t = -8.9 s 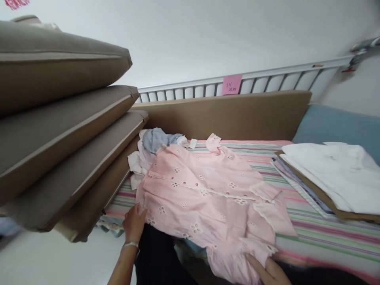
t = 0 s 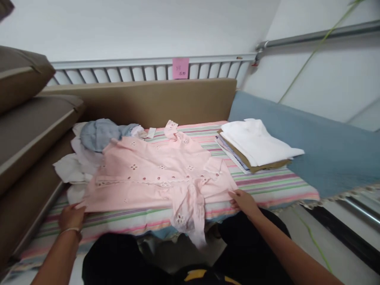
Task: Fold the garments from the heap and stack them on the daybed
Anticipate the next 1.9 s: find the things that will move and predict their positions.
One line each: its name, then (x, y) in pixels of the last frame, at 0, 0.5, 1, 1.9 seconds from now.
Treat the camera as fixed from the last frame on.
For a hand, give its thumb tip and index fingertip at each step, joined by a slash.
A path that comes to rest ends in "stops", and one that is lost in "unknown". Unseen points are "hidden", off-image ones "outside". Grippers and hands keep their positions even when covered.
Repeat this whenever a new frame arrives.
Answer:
pink eyelet blouse: (163, 178) (162, 177) (160, 176) (172, 180)
right hand: (229, 192)/(230, 196) (228, 194)/(229, 195) (203, 231)/(202, 231) (212, 198)/(208, 197)

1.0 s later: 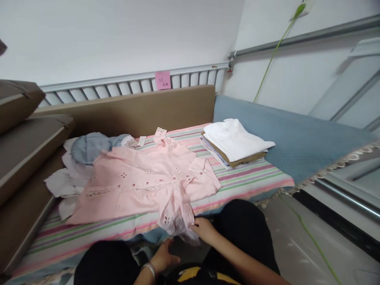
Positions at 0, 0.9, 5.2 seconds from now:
left hand: (179, 261)/(176, 240) (134, 141)/(141, 135) (81, 232)/(76, 233)
right hand: (190, 227)/(190, 228) (192, 193)/(189, 194) (225, 175)/(227, 174)

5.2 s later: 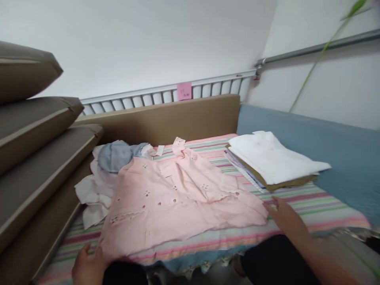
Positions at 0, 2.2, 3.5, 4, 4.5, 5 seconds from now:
left hand: (105, 242)/(101, 241) (157, 202)/(151, 195) (142, 202)/(136, 195) (123, 215)/(119, 205) (118, 223)/(117, 212) (143, 217)/(143, 205)
right hand: (265, 200)/(267, 199) (238, 200)/(240, 190) (230, 198)/(221, 190) (229, 198)/(222, 196) (234, 207)/(226, 204) (211, 205)/(205, 196)

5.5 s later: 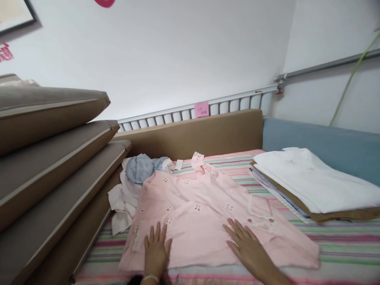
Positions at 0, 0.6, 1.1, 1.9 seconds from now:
pink eyelet blouse: (199, 220) (206, 213) (189, 205) (189, 210)
left hand: (167, 240)/(166, 224) (189, 224)/(188, 211) (184, 211)/(185, 204) unknown
right hand: (229, 242)/(223, 225) (231, 242)/(223, 225) (192, 188)/(189, 183) (167, 201)/(170, 204)

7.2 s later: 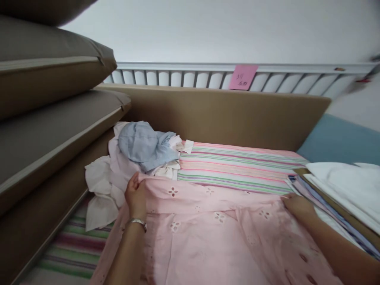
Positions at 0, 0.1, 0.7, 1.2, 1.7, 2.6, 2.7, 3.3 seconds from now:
pink eyelet blouse: (214, 237) (212, 236) (213, 239) (213, 244) (208, 244) (217, 234) (215, 229) (213, 242)
left hand: (144, 180)/(137, 172) (145, 177)/(139, 169) (174, 187)/(173, 176) (151, 199)/(152, 194) (147, 200)/(151, 202) unknown

